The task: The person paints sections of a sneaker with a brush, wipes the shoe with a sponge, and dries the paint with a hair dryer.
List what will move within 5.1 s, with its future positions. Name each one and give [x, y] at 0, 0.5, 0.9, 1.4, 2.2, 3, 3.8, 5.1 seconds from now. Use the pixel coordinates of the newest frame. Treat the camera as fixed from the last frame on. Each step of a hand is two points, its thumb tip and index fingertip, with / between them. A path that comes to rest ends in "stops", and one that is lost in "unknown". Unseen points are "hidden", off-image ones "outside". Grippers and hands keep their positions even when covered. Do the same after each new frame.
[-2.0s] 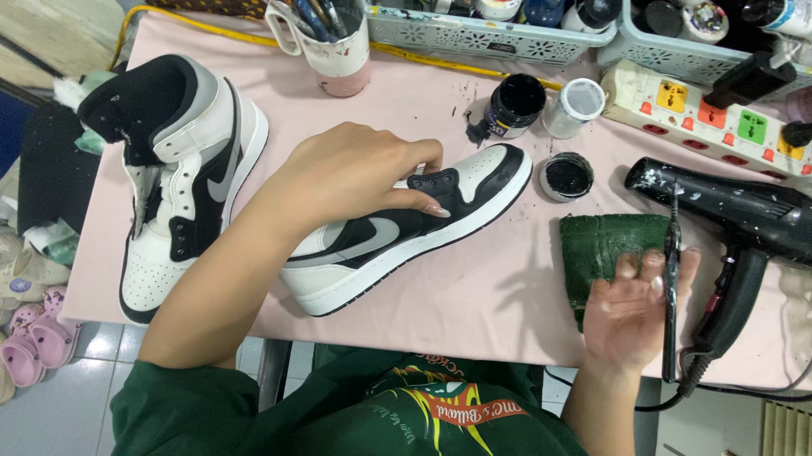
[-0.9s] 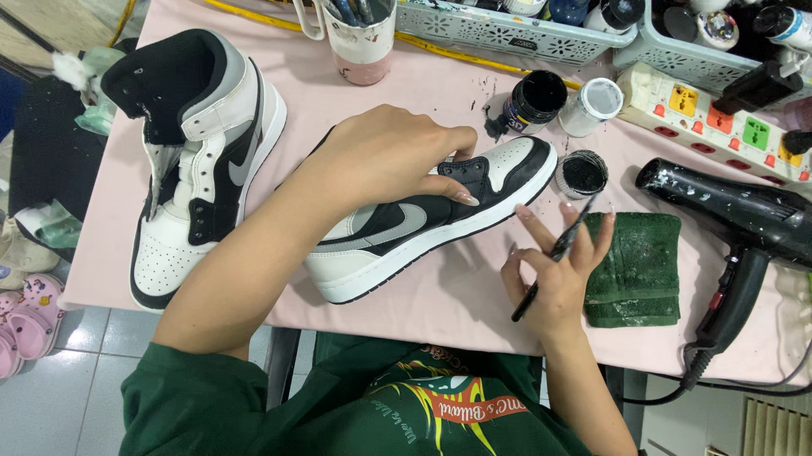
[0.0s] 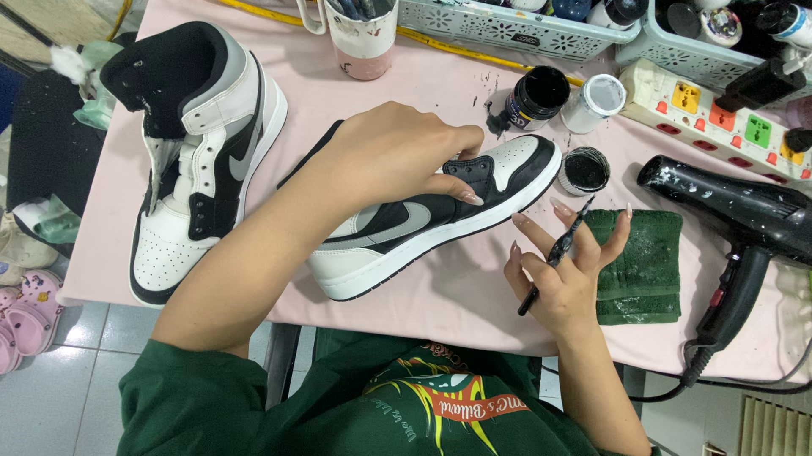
black, white and grey sneaker: [429, 222] [429, 222] [425, 212] [425, 204] [431, 232] [473, 175] [473, 139] [453, 139]
thin black paintbrush: [556, 256] [557, 263] [619, 257] [626, 255] [670, 269] [771, 255] [689, 176] [635, 283]
left hand: [472, 204]/[455, 154] [472, 205]/[456, 155] [466, 198]/[450, 148] [468, 191]/[449, 142] [390, 247]/[350, 198] [439, 186]/[404, 181] [445, 155]/[417, 155] [441, 123]/[402, 127]
right hand: [517, 244]/[530, 265] [523, 243]/[536, 261] [560, 241]/[583, 254] [580, 239]/[600, 247] [684, 282]/[689, 248] [758, 231]/[742, 227] [643, 160]/[648, 165] [607, 267]/[615, 273]

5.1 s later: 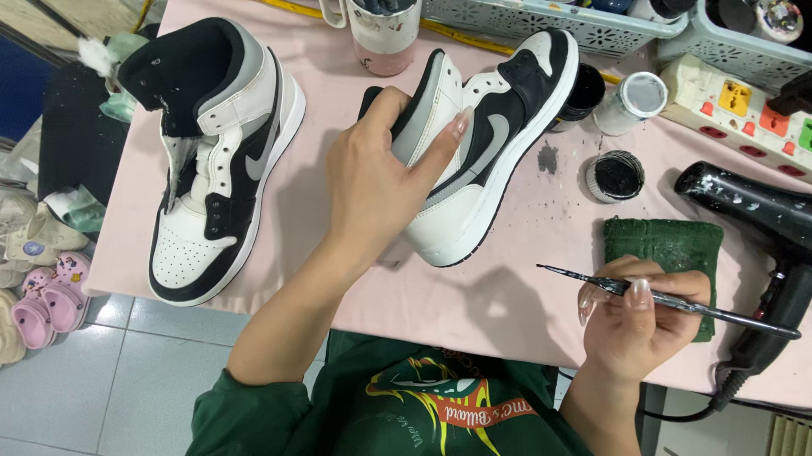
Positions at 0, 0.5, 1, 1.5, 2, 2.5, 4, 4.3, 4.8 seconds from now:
black, white and grey sneaker: [476, 142] [508, 158] [521, 157] [515, 160] [515, 162] [515, 164] [518, 165] [514, 163] [512, 175]
thin black paintbrush: [667, 300] [683, 311] [641, 319] [625, 310] [625, 313] [623, 319] [620, 329] [657, 312] [743, 326]
left hand: [464, 125]/[423, 127] [425, 167]/[389, 162] [399, 199]/[366, 188] [397, 207]/[367, 190] [395, 208]/[365, 195] [398, 210]/[357, 204] [395, 213]/[357, 205] [396, 210]/[366, 191] [397, 198]/[364, 191]
right hand: [637, 282]/[645, 289] [651, 292]/[662, 295] [588, 290]/[619, 289] [560, 284]/[592, 282] [563, 284]/[592, 283] [555, 289]/[584, 288] [554, 297]/[584, 296] [624, 286]/[651, 285] [739, 307]/[770, 313]

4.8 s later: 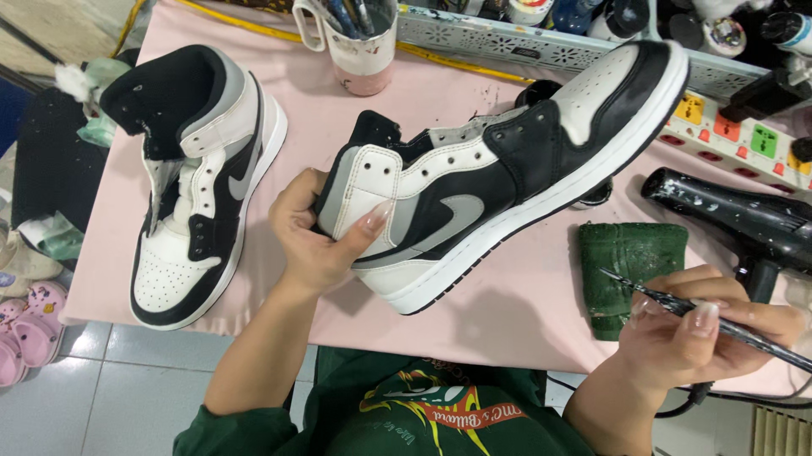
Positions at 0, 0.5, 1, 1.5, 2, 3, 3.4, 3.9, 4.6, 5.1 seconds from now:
black, white and grey sneaker: [488, 186] [488, 203] [490, 211] [491, 211] [481, 216] [441, 236] [444, 244] stops
thin black paintbrush: [710, 322] [703, 323] [702, 307] [696, 311] [796, 307] [649, 352] [616, 354] [606, 355] stops
left hand: [378, 213]/[345, 207] [387, 218]/[359, 206] [392, 222]/[363, 209] [393, 221]/[368, 208] [386, 223]/[360, 209] [371, 217]/[354, 203] [370, 228]/[353, 213] stops
right hand: [706, 304]/[734, 308] [672, 293]/[720, 295] [647, 274]/[691, 270] [641, 276]/[687, 273] [805, 301]/outside [627, 322]/[657, 331] [589, 323]/[621, 332] [577, 326]/[608, 332] stops

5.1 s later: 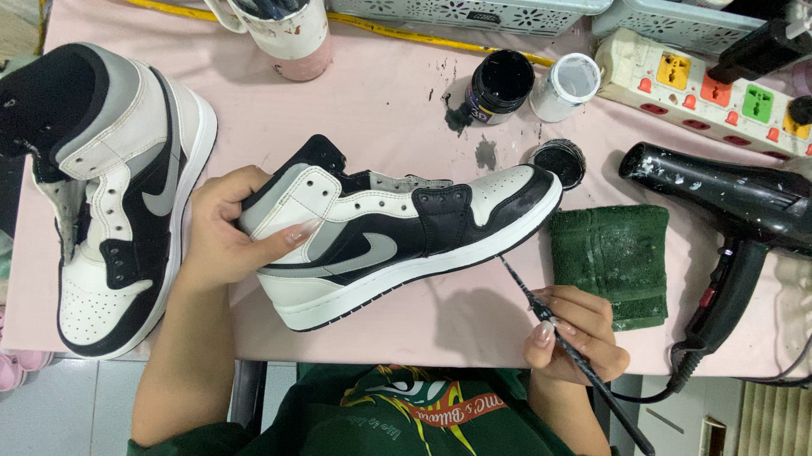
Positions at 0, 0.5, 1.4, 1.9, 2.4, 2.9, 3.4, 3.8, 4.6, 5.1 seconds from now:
black, white and grey sneaker: [392, 238] [392, 237] [393, 237] [393, 237] [392, 236] [392, 235] [392, 235] [393, 234] [392, 234] [379, 223]
thin black paintbrush: [575, 356] [580, 355] [584, 351] [586, 350] [573, 360] [572, 356] [564, 357] [568, 355] [759, 291] [670, 189]
left hand: [307, 230]/[289, 213] [307, 229]/[286, 213] [308, 230]/[288, 211] [307, 228]/[287, 211] [307, 229]/[288, 210] [307, 229]/[288, 210] [309, 227]/[289, 210] [307, 229]/[288, 210] [309, 229]/[292, 202] [293, 226]/[275, 196]
right hand: [543, 319]/[575, 326] [546, 318]/[582, 326] [555, 315]/[588, 325] [557, 312]/[589, 323] [542, 328]/[571, 331] [535, 321]/[567, 325] [528, 324]/[555, 324] [530, 323]/[559, 322] [717, 253]/[745, 265] [605, 171]/[625, 166]

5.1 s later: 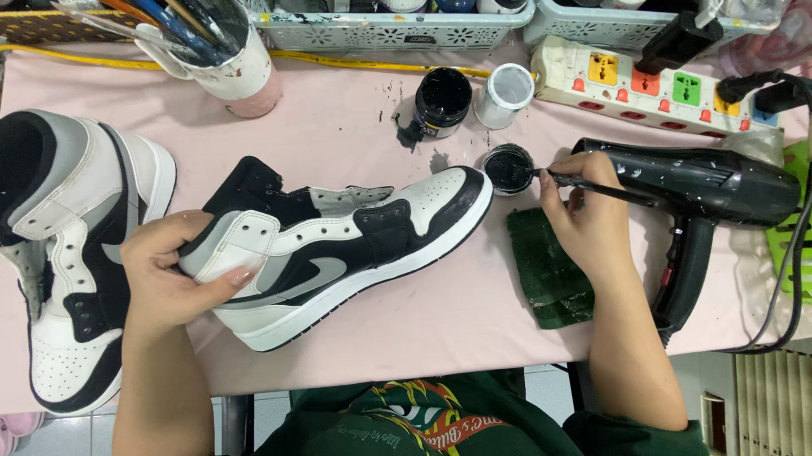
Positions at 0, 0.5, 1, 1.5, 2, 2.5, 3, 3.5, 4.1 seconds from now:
thin black paintbrush: [599, 189] [651, 286] [590, 309] [587, 313] [587, 310] [589, 307] stops
right hand: [541, 179]/[558, 173] [600, 257]/[632, 251] [543, 287]/[572, 280] [539, 290]/[564, 282] [539, 285]/[568, 280] [539, 281]/[569, 273] stops

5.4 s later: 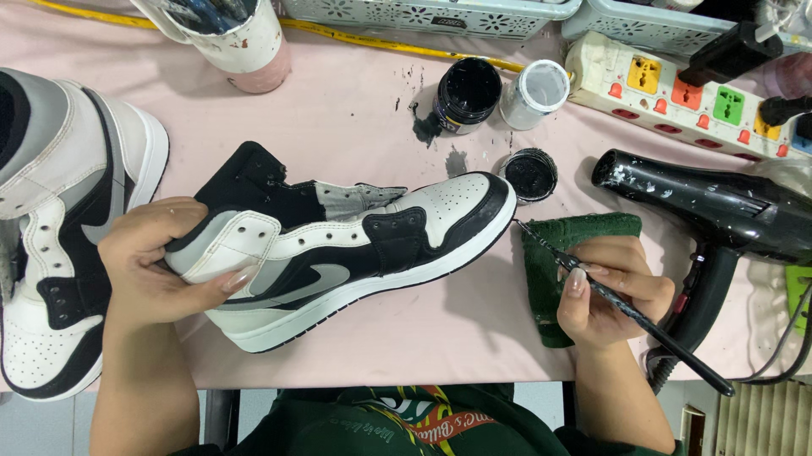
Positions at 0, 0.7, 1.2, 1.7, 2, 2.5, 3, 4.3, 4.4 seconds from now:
black, white and grey sneaker: [340, 257] [339, 257] [339, 255] [336, 252] [332, 241] [322, 253] [299, 250] [328, 223] [329, 227]
thin black paintbrush: [622, 305] [618, 308] [621, 307] [679, 310] [750, 230] outside outside hidden hidden
black hair dryer: [723, 218] [723, 218] [723, 218] [723, 218] [723, 218] [723, 218] hidden [734, 186] [751, 189]
left hand: [242, 265]/[217, 234] [243, 265]/[220, 234] [244, 262]/[218, 229] [239, 258]/[215, 223] [242, 249]/[206, 206] [252, 249]/[229, 208] [238, 247]/[217, 204] [246, 210]/[229, 180] [244, 212]/[231, 183]
right hand: [575, 267]/[614, 270] [573, 268]/[610, 271] [572, 266]/[612, 272] [644, 283]/[671, 280] [732, 207]/[742, 207] outside outside [685, 247]/[713, 244] [700, 250]/[728, 239]

